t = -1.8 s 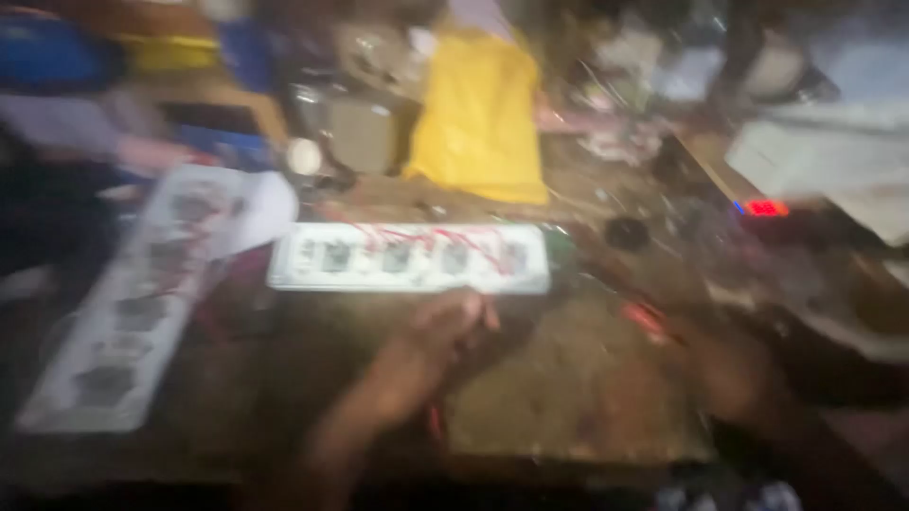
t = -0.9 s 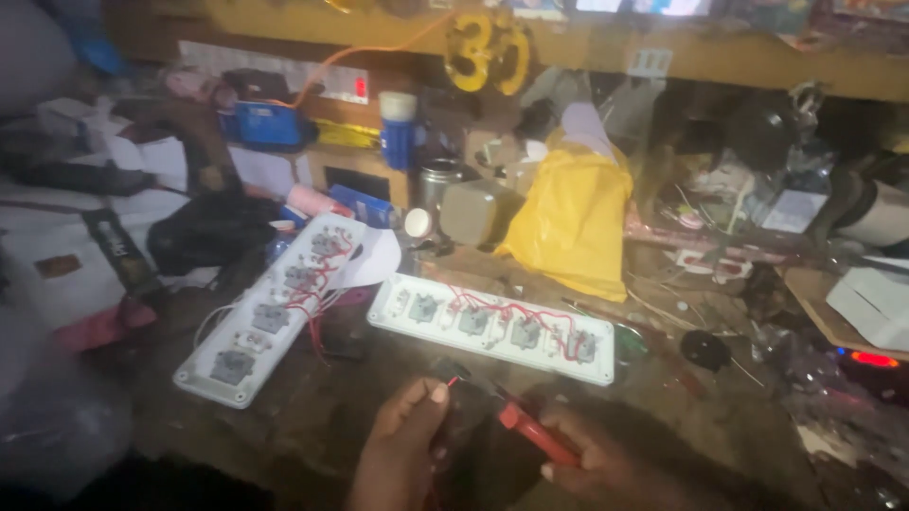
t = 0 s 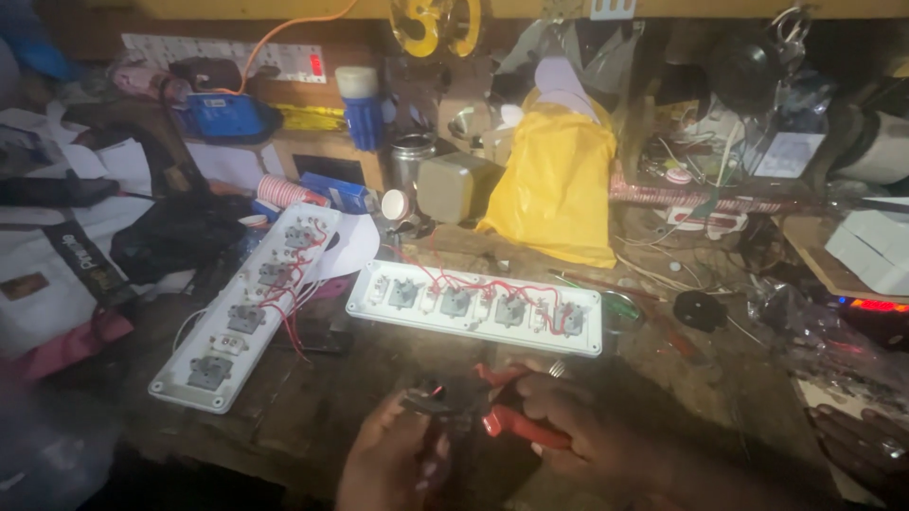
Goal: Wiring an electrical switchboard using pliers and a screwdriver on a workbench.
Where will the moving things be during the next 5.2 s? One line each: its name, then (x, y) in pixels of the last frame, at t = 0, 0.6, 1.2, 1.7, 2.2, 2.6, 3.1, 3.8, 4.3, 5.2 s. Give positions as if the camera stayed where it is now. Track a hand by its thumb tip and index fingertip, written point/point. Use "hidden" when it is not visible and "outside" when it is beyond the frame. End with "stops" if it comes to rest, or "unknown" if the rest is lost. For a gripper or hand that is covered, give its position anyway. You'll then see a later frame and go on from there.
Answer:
red-handled pliers: (490, 402) (503, 438) (511, 449) (515, 456) (516, 447) (518, 454) (504, 447) (494, 457) (529, 495) (536, 408)
red wire: (436, 390) (455, 451) (465, 476) (472, 487) (479, 477) (479, 470) (464, 484) outside outside outside
left hand: (419, 408)/(435, 400) (444, 460)/(453, 458) (463, 489)/(468, 484) (464, 510)/(471, 502) (460, 489)/(464, 488) (462, 493)/(464, 490) (455, 474)/(474, 465) (410, 478)/(434, 472) (447, 399)/(453, 425) (334, 385)/(353, 389)
right hand: (531, 446)/(532, 421) (541, 460)/(512, 426) (547, 475)/(518, 431) (538, 470)/(523, 412) (533, 465)/(520, 434) (545, 462)/(540, 438) (545, 473)/(529, 434) outside/(514, 490) outside (546, 438)/(548, 398)

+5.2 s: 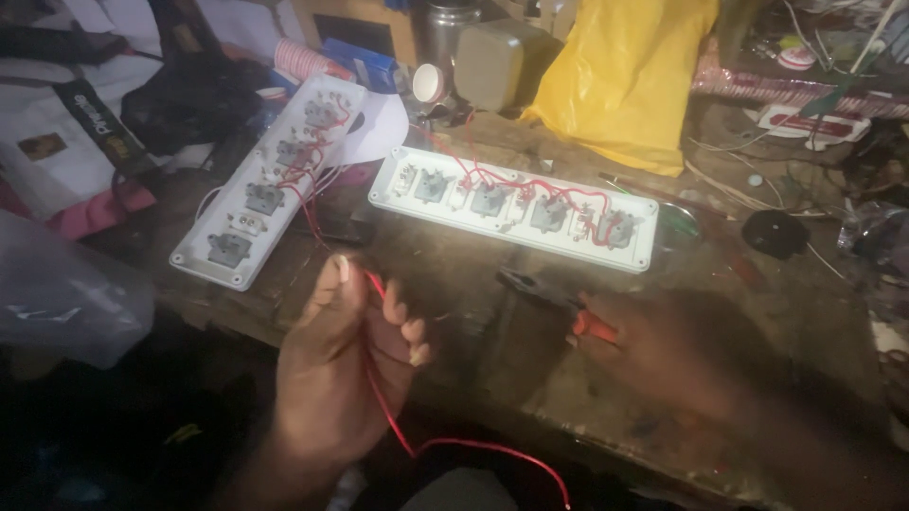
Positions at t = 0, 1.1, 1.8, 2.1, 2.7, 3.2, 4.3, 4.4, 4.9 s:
red-handled pliers: (571, 312) (563, 308) (580, 296) (582, 292) (548, 265) (543, 276) (537, 281) (539, 278) (552, 275)
red wire: (391, 419) (422, 264) (504, 319) (502, 302) (461, 188) (471, 208) (521, 217) (522, 214) (534, 202)
left hand: (344, 269)/(366, 275) (405, 281)/(420, 275) (474, 332)/(495, 334) (480, 324)/(496, 332) (440, 214)/(455, 209) (464, 219)/(465, 217) (492, 243)/(487, 258) (490, 245)/(487, 259) (499, 244)/(501, 251)
right hand: (579, 344)/(585, 303) (568, 337)/(574, 318) (598, 323)/(603, 290) (602, 301)/(617, 312) (607, 346)/(552, 276) (608, 371)/(551, 293) (578, 363)/(545, 295) (582, 362)/(548, 292) (566, 342)/(556, 283)

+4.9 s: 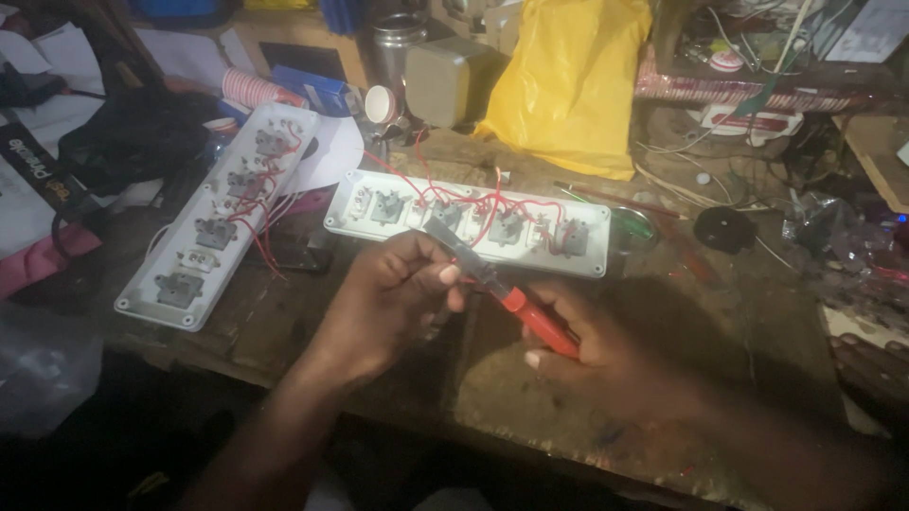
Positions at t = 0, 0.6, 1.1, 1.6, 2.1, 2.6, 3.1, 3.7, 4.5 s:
red-handled pliers: (511, 295) (508, 298) (509, 303) (529, 278) (546, 257) (543, 265) (546, 254) (581, 219) (562, 267)
red wire: (486, 224) (486, 231) (486, 231) hidden hidden hidden (470, 280) (530, 272) (491, 243)
left hand: (452, 270)/(455, 276) (401, 248)/(397, 241) (415, 247)/(408, 237) (443, 299)/(475, 281) (461, 291)/(479, 280) (475, 286)/(474, 278) (446, 288)/(443, 277) (491, 273)/(489, 259) (478, 253)/(484, 278)
right hand: (530, 362)/(516, 302) (535, 355)/(522, 308) (538, 362)/(524, 309) (558, 349)/(532, 301) (565, 322)/(575, 311) (563, 331)/(569, 316) (559, 326)/(567, 310) (565, 294)/(571, 267) (565, 315)/(558, 277)

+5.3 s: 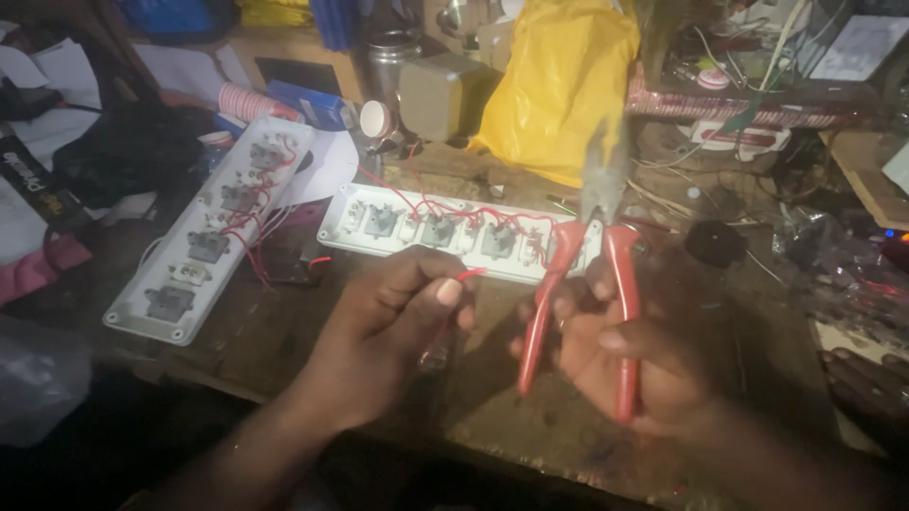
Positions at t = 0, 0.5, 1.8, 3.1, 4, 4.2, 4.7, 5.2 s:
red-handled pliers: (596, 234) (531, 325) (530, 336) (532, 360) (529, 365) (532, 362) (533, 356) (536, 363)
red wire: (463, 278) (457, 287) (493, 350) (488, 387) (469, 381) (487, 393) (493, 384) (489, 383)
left hand: (449, 290)/(470, 300) (443, 296)/(461, 303) (461, 356)/(490, 341) (455, 391)/(477, 397) (430, 398)/(455, 399) (448, 396)/(463, 395) (449, 398)/(455, 388) (442, 403)/(456, 392)
right hand: (573, 352)/(563, 290) (550, 358)/(536, 302) (548, 359)/(532, 323) (544, 372)/(541, 348) (554, 384)/(547, 358) (551, 377)/(544, 350) (558, 381)/(572, 359) (560, 369)/(566, 354)

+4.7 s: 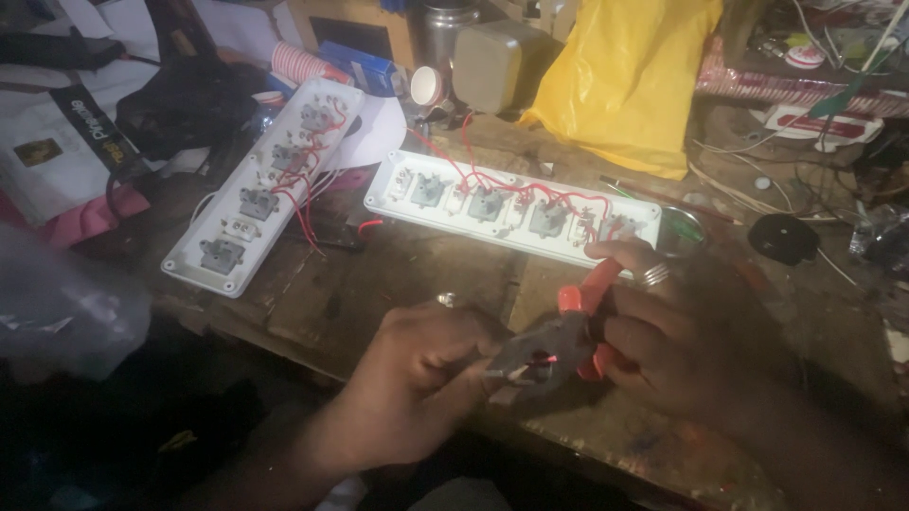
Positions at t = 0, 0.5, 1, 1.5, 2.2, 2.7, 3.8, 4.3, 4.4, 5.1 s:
red-handled pliers: (578, 336) (579, 344) (584, 347) (575, 332) (580, 344) (591, 357) (592, 316) (596, 311) (597, 310) (601, 304)
red wire: (543, 361) (538, 360) (483, 418) (497, 370) (505, 382) (522, 280) (470, 244) (551, 276) (568, 299) (534, 408)
left hand: (495, 371)/(502, 361) (487, 375)/(503, 366) (513, 390)/(528, 402) (492, 372)/(498, 368) (519, 361)/(528, 350) (526, 310)/(550, 325) (461, 245)/(475, 255) (538, 264)/(554, 281) (541, 264)/(559, 283) (561, 379)/(562, 368)
right hand: (602, 364)/(620, 343) (605, 353)/(612, 337) (613, 364)/(614, 336) (592, 384)/(620, 355) (577, 411)/(547, 372) (573, 401)/(567, 409) (602, 326)/(610, 303) (597, 337)/(604, 311) (604, 335)/(607, 312) (599, 356)/(587, 371)

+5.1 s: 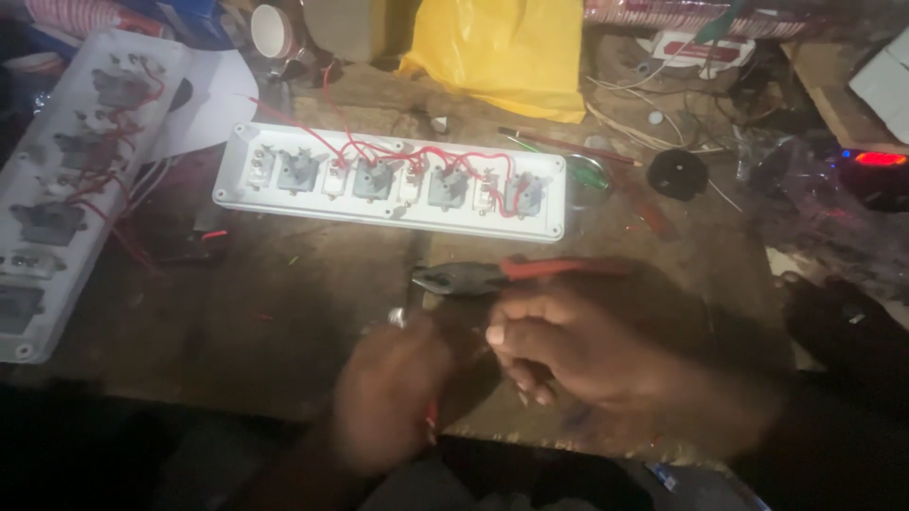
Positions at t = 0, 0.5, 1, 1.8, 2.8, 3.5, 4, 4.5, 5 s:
red wire: (432, 414) (423, 319) (430, 328) (426, 324) (426, 324) (423, 319) (421, 315) (428, 300) (437, 390)
left hand: (458, 374)/(458, 361) (460, 326)/(468, 347) (462, 331)/(464, 327) (464, 326)/(453, 337) (464, 331)/(468, 334) (459, 318)/(444, 338) (459, 325)/(457, 342) (416, 286)/(438, 305) (465, 363)/(451, 405)
right hand: (497, 337)/(487, 353) (491, 332)/(486, 324) (508, 305)/(502, 301) (502, 305)/(505, 281) (486, 329)/(486, 318) (490, 346)/(493, 309) (479, 313)/(480, 311) (491, 306)/(502, 339) (485, 338)/(482, 315)

